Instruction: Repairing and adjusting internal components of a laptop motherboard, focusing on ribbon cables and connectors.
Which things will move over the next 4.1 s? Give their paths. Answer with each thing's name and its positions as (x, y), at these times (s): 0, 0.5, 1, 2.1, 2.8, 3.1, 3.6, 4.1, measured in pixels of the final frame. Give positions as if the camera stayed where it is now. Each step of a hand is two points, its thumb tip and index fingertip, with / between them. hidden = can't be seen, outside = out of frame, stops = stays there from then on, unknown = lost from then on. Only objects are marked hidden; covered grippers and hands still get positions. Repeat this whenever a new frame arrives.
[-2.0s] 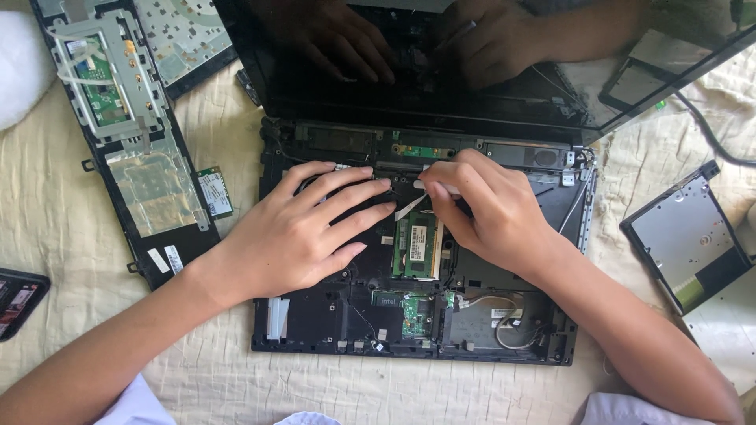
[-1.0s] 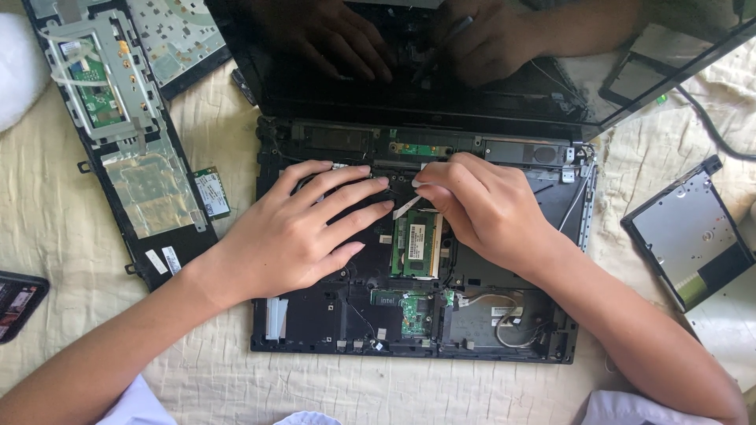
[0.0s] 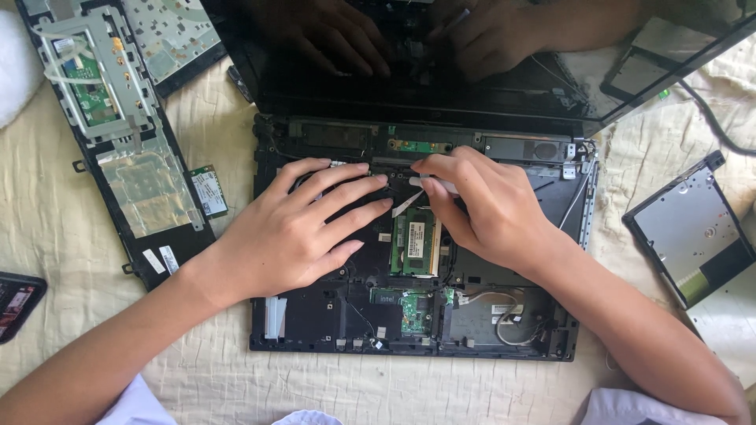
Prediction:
small white-handled screwdriver: (439, 184) (441, 185) (442, 186) (441, 187) (440, 187) (418, 187) (431, 191) (431, 190)
right hand: (429, 176)/(424, 163) (427, 180)/(426, 171) (430, 178)/(423, 168) (429, 183)/(422, 168) (425, 185)/(425, 171) (426, 183)/(418, 178) stops

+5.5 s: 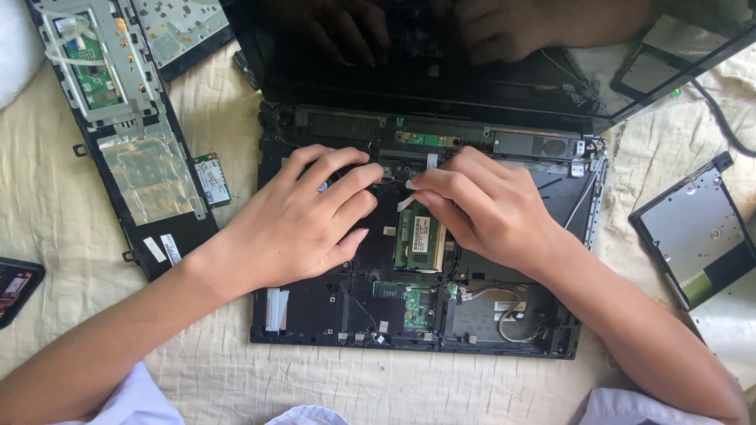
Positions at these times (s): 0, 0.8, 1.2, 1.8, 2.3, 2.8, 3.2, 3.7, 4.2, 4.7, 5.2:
small white-handled screwdriver: (416, 185) (413, 184) (428, 181) (420, 151) (416, 160) (413, 172) (412, 175) (419, 172) (417, 175) (417, 176) (408, 179)
left hand: (365, 225)/(360, 198) (364, 215)/(375, 185) (361, 209)/(375, 187) (353, 218)/(375, 184) (348, 218)/(373, 185) (348, 218)/(372, 183) (348, 218)/(372, 186) stops
right hand: (422, 186)/(421, 181) (423, 187)/(417, 180) (424, 183)/(422, 168) (394, 154)/(405, 151) (394, 165)/(403, 158) (401, 170)/(395, 154) (387, 169)/(394, 160) (406, 169)/(398, 152) (398, 169)/(395, 155) (403, 172)/(396, 157) (383, 184)/(396, 162)

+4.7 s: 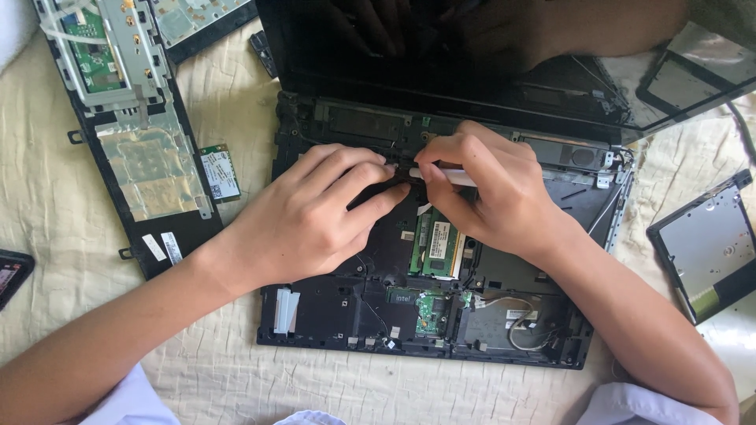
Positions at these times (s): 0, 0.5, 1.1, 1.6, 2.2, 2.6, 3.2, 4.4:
left hand: (367, 213)/(399, 185) (369, 214)/(396, 188) (368, 215)/(399, 186) (369, 216)/(400, 183) (365, 214)/(406, 187) (369, 216)/(387, 199) (365, 217)/(380, 197) (363, 217)/(380, 200)
right hand: (431, 171)/(429, 155) (408, 181)/(428, 161) (429, 168)/(428, 157) stops

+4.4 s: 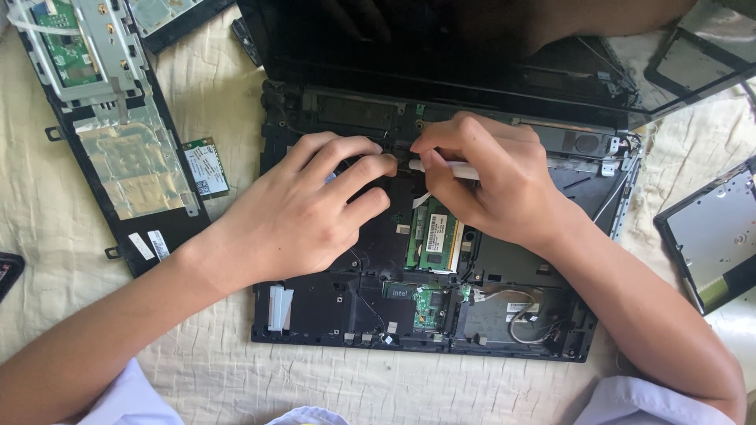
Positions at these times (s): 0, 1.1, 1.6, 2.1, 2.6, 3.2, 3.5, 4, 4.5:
right hand: (432, 153)/(427, 145) (431, 155)/(427, 147) (425, 155)/(423, 144) (429, 153)/(427, 144) (441, 149)/(427, 140) (436, 148)/(429, 139) (433, 153)/(425, 140) (436, 153)/(429, 145) (421, 148)/(426, 130)

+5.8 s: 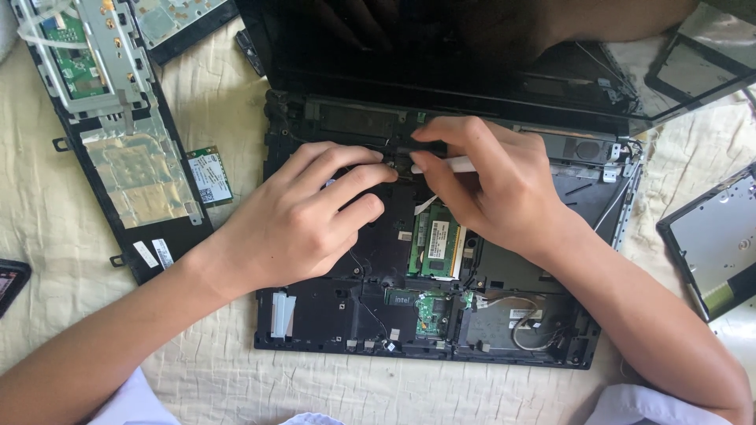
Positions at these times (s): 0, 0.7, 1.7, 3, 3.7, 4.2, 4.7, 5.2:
small white-handled screwdriver: (452, 165) (450, 165) (452, 166) (497, 224) (498, 228) (498, 231) (490, 227) (482, 230)
right hand: (422, 151)/(427, 133) (426, 157)/(423, 114) (427, 156)/(428, 144) (487, 242)/(496, 217) (494, 245)/(496, 223) (493, 249)/(502, 235) (478, 248)/(489, 230) (469, 259)/(475, 241)

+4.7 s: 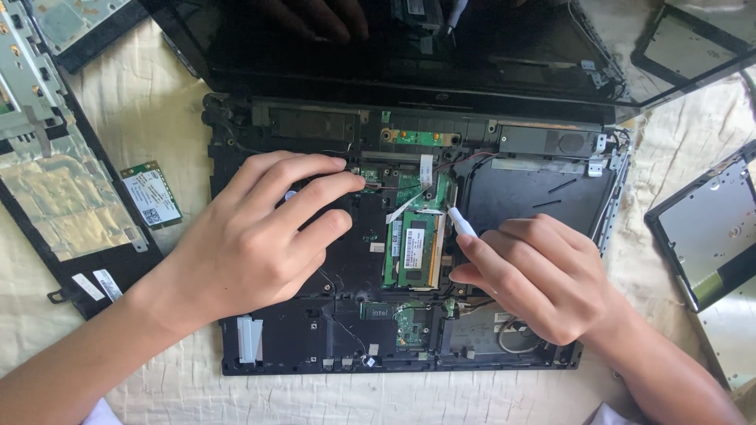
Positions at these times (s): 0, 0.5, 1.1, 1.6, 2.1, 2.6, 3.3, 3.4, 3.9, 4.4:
small white-handled screwdriver: (467, 234) (459, 236) (462, 237) (463, 235) (462, 230) (463, 230) (494, 226) (489, 221) (492, 192) (485, 199)
right hand: (455, 256)/(466, 238) (446, 268)/(452, 249) (448, 274)/(456, 255) (445, 262)/(464, 242) (449, 253)/(465, 236) (449, 257)/(464, 240) (476, 246)/(496, 215) (472, 241)/(487, 209) (473, 186)/(492, 181) (462, 179)/(489, 194)

